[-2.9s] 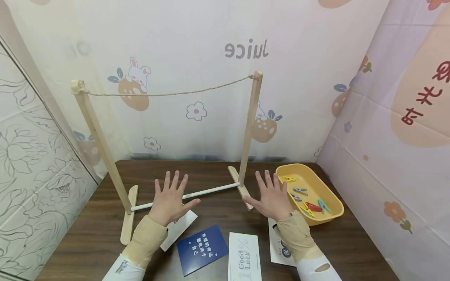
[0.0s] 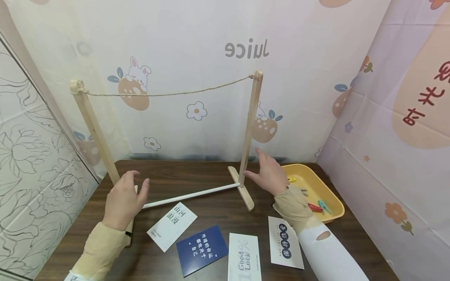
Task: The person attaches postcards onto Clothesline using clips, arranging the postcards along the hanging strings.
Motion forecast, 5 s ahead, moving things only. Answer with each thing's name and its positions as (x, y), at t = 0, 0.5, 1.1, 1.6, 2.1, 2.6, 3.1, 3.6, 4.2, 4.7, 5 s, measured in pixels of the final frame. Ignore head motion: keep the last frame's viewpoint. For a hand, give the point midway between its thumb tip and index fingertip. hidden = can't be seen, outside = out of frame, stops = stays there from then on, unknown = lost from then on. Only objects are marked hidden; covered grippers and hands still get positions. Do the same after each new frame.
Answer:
wooden clothesline rack with twine: (186, 196) (186, 196) (186, 196) (186, 196) (186, 196) (186, 196) (186, 196) (186, 196) (191, 196) (196, 196) (198, 198)
left hand: (147, 179) (141, 181) (131, 181) (120, 180) (112, 172) (116, 164) (118, 164) (116, 166) (125, 166) (132, 162) (134, 163)
right hand: (259, 161) (258, 156) (255, 151) (255, 147) (255, 146) (252, 144) (251, 145) (251, 145) (258, 147) (263, 149) (267, 151)

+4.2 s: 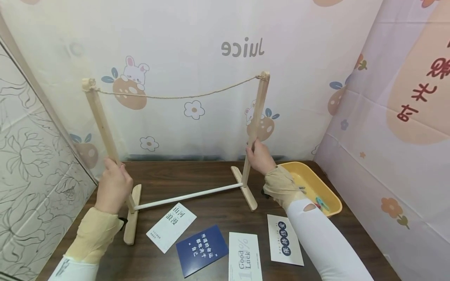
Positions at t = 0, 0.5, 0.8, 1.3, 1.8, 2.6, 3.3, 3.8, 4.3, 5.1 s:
wooden clothesline rack with twine: (189, 196) (194, 195) (196, 197) (201, 197) (205, 196) (212, 200) stops
left hand: (123, 166) (129, 162) (132, 163) (139, 161) (145, 160) (152, 160) stops
right hand: (255, 146) (261, 147) (265, 150) (272, 151) (278, 154) (286, 158) (289, 161) (289, 160) (288, 161) (292, 160)

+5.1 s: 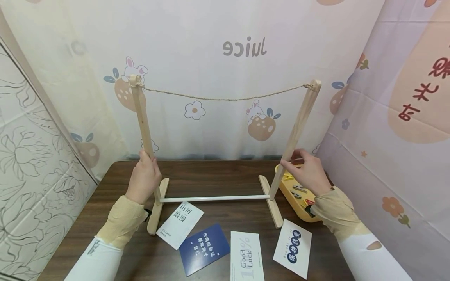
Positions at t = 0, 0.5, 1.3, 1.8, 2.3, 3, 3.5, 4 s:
left hand: (156, 156) (157, 156) (157, 156) (156, 156) (157, 156) (157, 156) (154, 156) (159, 166)
right hand: (293, 158) (303, 158) (307, 165) (304, 170) (302, 176) (300, 181) (299, 184) (300, 190)

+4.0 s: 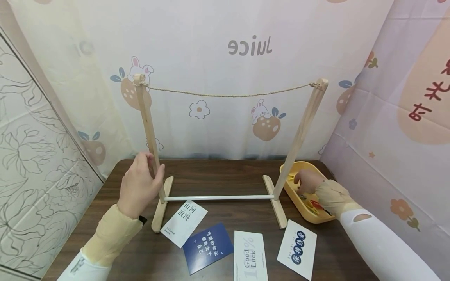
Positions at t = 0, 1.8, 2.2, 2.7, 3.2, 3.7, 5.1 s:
left hand: (163, 165) (190, 212) (193, 217) stops

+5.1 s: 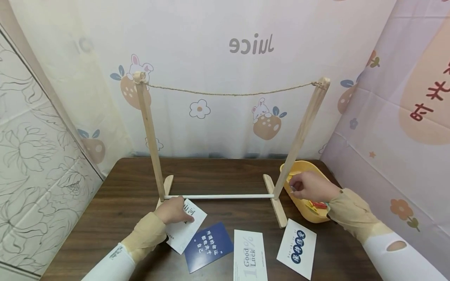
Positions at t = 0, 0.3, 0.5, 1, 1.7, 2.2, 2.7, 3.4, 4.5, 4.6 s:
white postcard with black Chinese characters: (184, 225) (182, 223) (182, 222) (181, 222) (182, 216) (185, 210) (187, 206) (188, 194) (186, 183) (186, 182)
gray clothespin: (295, 188) (287, 189) (282, 188) (276, 187) (269, 186) (264, 184) (260, 180) (253, 172) (236, 164) (236, 163)
left hand: (195, 217) (192, 209) (191, 205) (192, 211) (196, 207) (197, 201) (198, 198) (194, 188) (189, 176) (189, 175)
right hand: (298, 193) (291, 195) (287, 194) (281, 190) (275, 190) (271, 187) (266, 184) (259, 174) (244, 166) (243, 166)

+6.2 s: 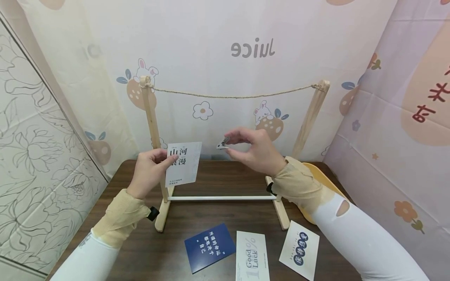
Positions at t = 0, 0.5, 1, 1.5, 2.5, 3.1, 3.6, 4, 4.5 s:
white postcard with black Chinese characters: (183, 164) (180, 157) (178, 152) (175, 147) (171, 137) (169, 134) (166, 131) (165, 130) (164, 128)
gray clothespin: (223, 144) (217, 136) (212, 130) (206, 122) (194, 106) (187, 98) (180, 91) (175, 89) (172, 89)
left hand: (182, 158) (180, 151) (178, 145) (174, 140) (171, 129) (167, 125) (165, 122) (164, 121) (162, 118)
right hand: (233, 144) (227, 135) (222, 128) (216, 120) (205, 104) (197, 97) (189, 90) (185, 86) (181, 84)

